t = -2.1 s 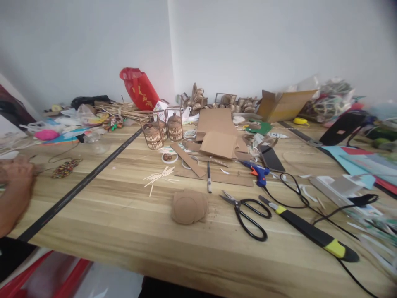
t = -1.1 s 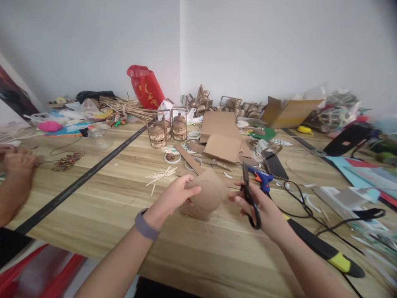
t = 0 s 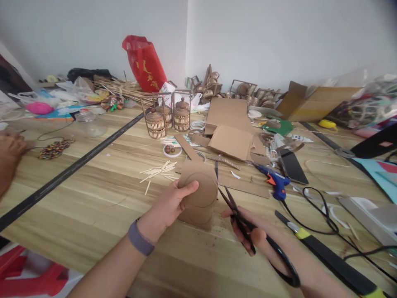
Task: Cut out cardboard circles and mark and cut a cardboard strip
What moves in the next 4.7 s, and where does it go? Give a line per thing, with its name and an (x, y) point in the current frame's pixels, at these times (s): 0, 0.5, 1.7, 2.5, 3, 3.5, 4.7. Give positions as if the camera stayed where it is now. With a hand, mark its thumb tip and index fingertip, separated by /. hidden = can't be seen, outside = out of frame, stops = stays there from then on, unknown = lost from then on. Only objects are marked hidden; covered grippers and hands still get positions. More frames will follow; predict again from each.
black-handled scissors: (247, 229) hidden (247, 231) (246, 239) stops
cardboard piece with drawn circle: (199, 187) (206, 199) (210, 207) (210, 218) (210, 220) stops
left hand: (202, 183)/(200, 181) (213, 193)/(211, 193) (217, 203)/(218, 201) (218, 207)/(214, 203) (219, 209)/(216, 205) stops

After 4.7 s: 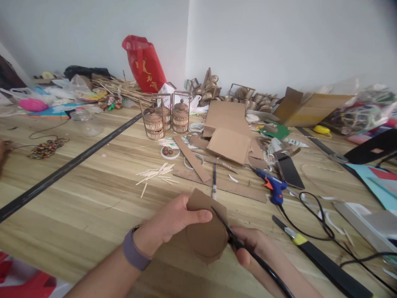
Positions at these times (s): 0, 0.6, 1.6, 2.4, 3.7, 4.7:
black-handled scissors: (241, 245) (240, 245) (241, 247) (238, 237) (240, 240) (243, 239)
cardboard piece with drawn circle: (207, 225) (206, 226) (204, 229) (207, 205) (209, 207) (205, 204)
left hand: (218, 215)/(212, 210) (217, 219)/(213, 213) (217, 221)/(212, 214) (212, 199)/(210, 194) (216, 204)/(214, 195) (217, 200)/(210, 195)
right hand: (237, 254)/(230, 258) (237, 257)/(229, 260) (236, 256)/(229, 262) (230, 241)/(216, 237) (239, 248)/(223, 242) (247, 240)/(225, 242)

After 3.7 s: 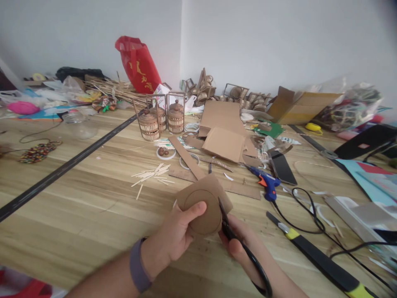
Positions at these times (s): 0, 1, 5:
right hand: (231, 244)/(218, 240) (239, 236)/(219, 239) unknown

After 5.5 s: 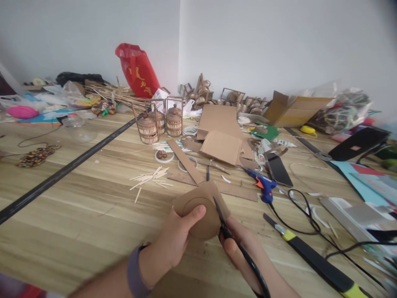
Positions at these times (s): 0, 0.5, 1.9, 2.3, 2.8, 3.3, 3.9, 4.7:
right hand: (227, 240)/(212, 237) (225, 240)/(216, 242) (224, 240)/(222, 248) (222, 241)/(222, 251) (223, 239)/(216, 250) (221, 238)/(211, 245) (220, 238)/(215, 249) (220, 238)/(214, 251)

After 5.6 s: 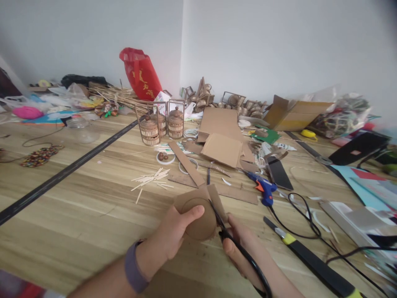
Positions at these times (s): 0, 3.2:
left hand: (209, 206)/(208, 198) (213, 213)/(207, 199)

